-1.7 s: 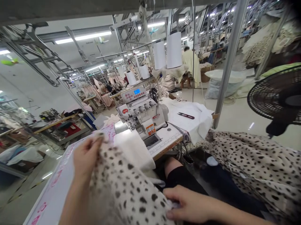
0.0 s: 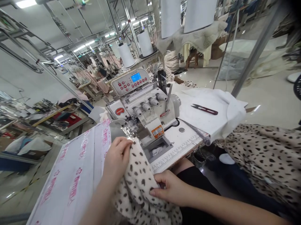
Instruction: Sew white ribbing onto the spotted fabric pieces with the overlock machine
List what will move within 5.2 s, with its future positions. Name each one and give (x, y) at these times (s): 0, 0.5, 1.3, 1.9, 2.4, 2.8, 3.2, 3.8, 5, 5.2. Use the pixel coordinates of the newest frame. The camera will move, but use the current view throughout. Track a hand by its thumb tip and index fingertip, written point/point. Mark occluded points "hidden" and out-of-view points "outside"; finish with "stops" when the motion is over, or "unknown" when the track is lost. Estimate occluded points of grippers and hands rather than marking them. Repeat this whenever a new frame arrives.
spotted fabric piece with white-trimmed ears: (139, 184) (143, 186) (141, 180) (130, 179) (129, 179) (121, 178) (117, 183) (111, 175) (126, 204) (127, 209)
white fabric piece: hidden hidden hidden hidden hidden hidden (152, 192) (146, 198) outside (160, 208)
left hand: (128, 144)/(132, 144) (139, 154)/(137, 140) (126, 146)/(129, 145) (118, 128)/(122, 127) (111, 118)/(107, 114) (97, 170)/(96, 170) (129, 220)/(127, 216) (119, 203)/(97, 200) outside unknown
right hand: (152, 195)/(160, 193) (151, 192)/(160, 190) (155, 189)/(166, 187) (142, 163)/(153, 165) (137, 154)/(145, 156) (146, 196)/(154, 191) (155, 217)/(151, 186) outside outside outside

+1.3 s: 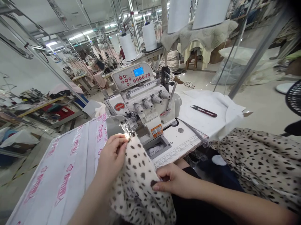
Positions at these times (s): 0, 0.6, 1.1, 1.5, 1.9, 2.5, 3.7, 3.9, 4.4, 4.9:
spotted fabric piece with white-trimmed ears: (139, 181) (128, 179) (126, 179) (117, 178) (113, 184) (106, 175) (122, 207) (123, 213) outside outside
white fabric piece: hidden hidden hidden hidden (149, 194) (143, 200) outside (158, 211) outside outside
left hand: (125, 144)/(128, 144) (116, 125)/(121, 124) (109, 114)/(105, 109) (91, 168)/(90, 169) (125, 224)/(123, 220) (114, 205)/(90, 201) outside unknown
right hand: (154, 191)/(165, 189) (141, 163)/(153, 165) (137, 153)/(144, 156) (143, 198)/(152, 193) (152, 220)/(148, 187) outside outside outside outside outside

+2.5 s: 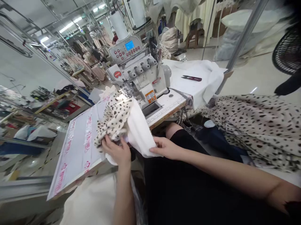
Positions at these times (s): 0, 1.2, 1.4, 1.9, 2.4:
spotted fabric piece with white-trimmed ears: (114, 122) (126, 133) (127, 134) (128, 135) (125, 136)
white fabric piece: (140, 130) (152, 152) (149, 134) (156, 146) (153, 138)
left hand: (122, 139)/(107, 136) (145, 172)/(147, 165) unknown
right hand: (150, 151)/(148, 148) (161, 178)/(164, 176) (170, 161)/(172, 160) (171, 169)/(171, 170) (174, 175)/(174, 176)

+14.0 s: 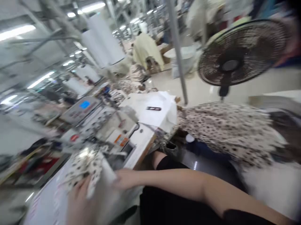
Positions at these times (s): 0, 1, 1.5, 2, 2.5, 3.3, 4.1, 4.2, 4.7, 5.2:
spotted fabric piece with white-trimmed ears: hidden (83, 170) (94, 182) (95, 182) (89, 188) (83, 177) (75, 170) (80, 172) (83, 175) (85, 174)
white fabric piece: (107, 184) (111, 202) (104, 208) (104, 206) (106, 197) (112, 191) (110, 188) (114, 191) (119, 181) (109, 187)
right hand: (109, 194)/(111, 185) (110, 182)/(116, 180) (108, 185)/(115, 182) (110, 184)/(116, 182) (104, 174)/(111, 172) (111, 173)/(110, 177) (116, 176)/(112, 178) (115, 176)/(112, 178) (105, 172)/(114, 173) (100, 170)/(108, 174)

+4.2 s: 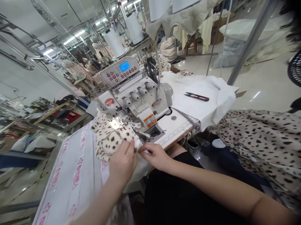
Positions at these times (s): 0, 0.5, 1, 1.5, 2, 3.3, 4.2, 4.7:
spotted fabric piece with white-trimmed ears: (112, 137) (113, 140) (116, 141) (112, 138) (111, 137) (107, 129) (101, 135) (101, 137)
white fabric piece: (140, 167) (148, 161) (139, 163) (142, 162) (137, 162) (134, 159) (137, 159) (138, 160)
left hand: (130, 148)/(131, 141) (138, 155)/(140, 149) (123, 140)/(126, 134) (127, 156)/(123, 148) (121, 155)/(118, 150) (117, 140)/(125, 131) (124, 138)/(128, 132) (126, 136)/(128, 132)
right hand: (142, 153)/(139, 154) (134, 145)/(142, 150) (132, 143)/(137, 149) (137, 143)/(138, 146) (139, 151)/(138, 151) (137, 149)/(137, 151) (135, 143)/(139, 144) (135, 143)/(143, 144)

